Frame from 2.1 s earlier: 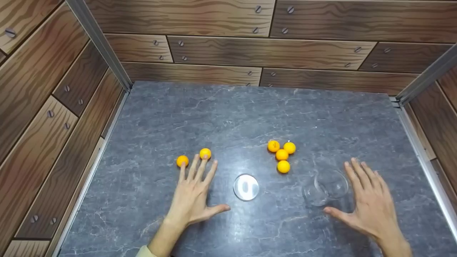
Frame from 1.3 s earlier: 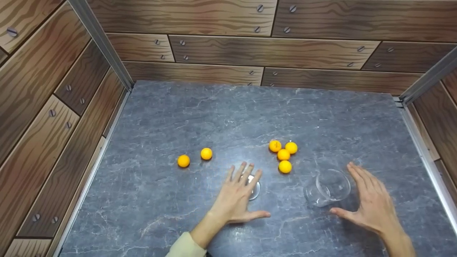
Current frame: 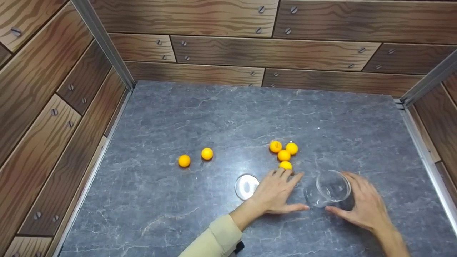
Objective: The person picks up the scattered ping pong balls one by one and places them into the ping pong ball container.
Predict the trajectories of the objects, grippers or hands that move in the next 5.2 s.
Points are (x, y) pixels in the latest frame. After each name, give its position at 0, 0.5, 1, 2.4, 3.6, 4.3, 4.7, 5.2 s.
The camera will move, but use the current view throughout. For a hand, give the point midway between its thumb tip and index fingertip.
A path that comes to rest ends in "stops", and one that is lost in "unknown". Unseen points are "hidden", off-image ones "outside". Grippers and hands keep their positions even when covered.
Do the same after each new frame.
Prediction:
clear plastic container: (328, 189) (327, 189) (325, 189) (310, 193) (292, 194) (283, 195) (280, 195) (279, 195)
left hand: (309, 191) (313, 188) (317, 189) (304, 193) (287, 196) (280, 198) stops
right hand: (337, 192) (337, 193) (335, 194) (317, 197) (298, 197) (291, 197) (288, 197) (287, 197)

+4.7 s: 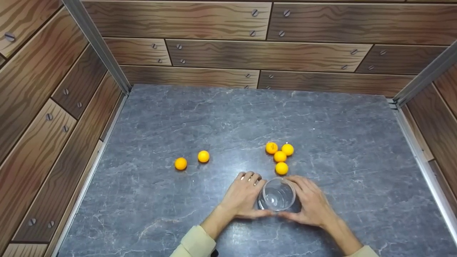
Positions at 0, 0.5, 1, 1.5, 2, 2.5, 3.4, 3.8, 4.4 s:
right hand: (285, 198) (284, 198) (293, 193) (298, 181) (292, 176) (288, 173) (284, 172) (286, 172) (292, 173)

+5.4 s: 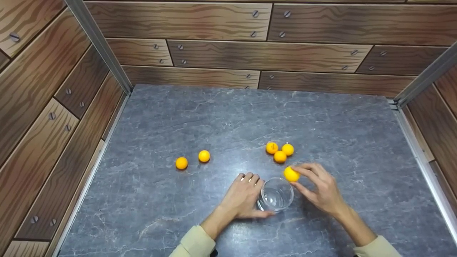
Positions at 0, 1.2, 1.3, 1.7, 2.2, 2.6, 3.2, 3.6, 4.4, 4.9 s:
orange ping pong ball: (291, 174) (278, 190) (276, 190) (274, 191) stops
right hand: (297, 177) (281, 193) (280, 193) (277, 193) (278, 193) (283, 189) (295, 178) (301, 170) (300, 162) (295, 157)

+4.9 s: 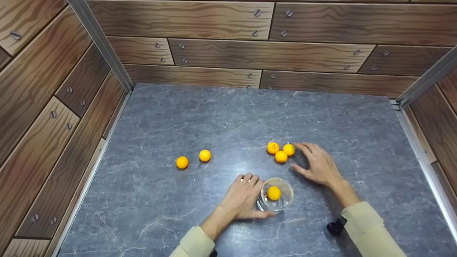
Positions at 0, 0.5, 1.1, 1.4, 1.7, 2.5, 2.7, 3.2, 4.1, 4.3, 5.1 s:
orange ping pong ball: (288, 150) (288, 150) (288, 150) (289, 150) (292, 150) (299, 154) (301, 155) (301, 161) (299, 170) (296, 174) (288, 183)
right hand: (296, 158) (294, 155) (291, 153) (292, 153) (294, 154) (302, 157) (303, 159) (303, 165) (301, 174) (298, 178) (290, 187)

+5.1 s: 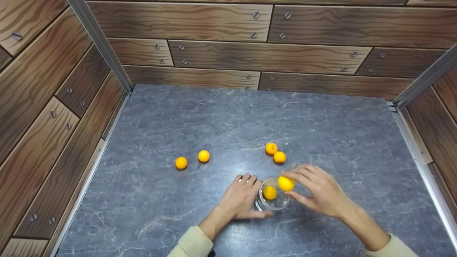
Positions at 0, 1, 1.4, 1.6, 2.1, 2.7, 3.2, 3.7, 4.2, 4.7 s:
orange ping pong ball: (286, 183) (276, 193) (274, 193) (267, 205) stops
right hand: (288, 186) (278, 195) (278, 195) (277, 195) (278, 193) (283, 187) (289, 179) (292, 171) (291, 167) (288, 164)

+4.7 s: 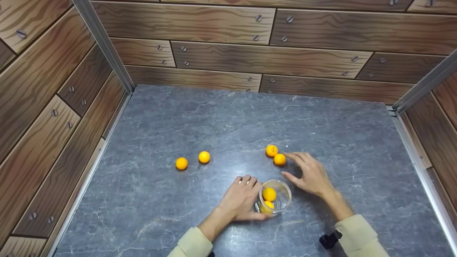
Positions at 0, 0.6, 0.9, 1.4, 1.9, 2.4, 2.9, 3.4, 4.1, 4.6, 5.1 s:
orange ping pong ball: (279, 159) (279, 159) (279, 159) (279, 159) (280, 159) (283, 160) (285, 162) (287, 164) (289, 169) (292, 173) (289, 180)
right hand: (288, 166) (286, 163) (284, 162) (284, 162) (284, 162) (286, 163) (289, 165) (291, 167) (293, 173) (295, 178) (293, 184)

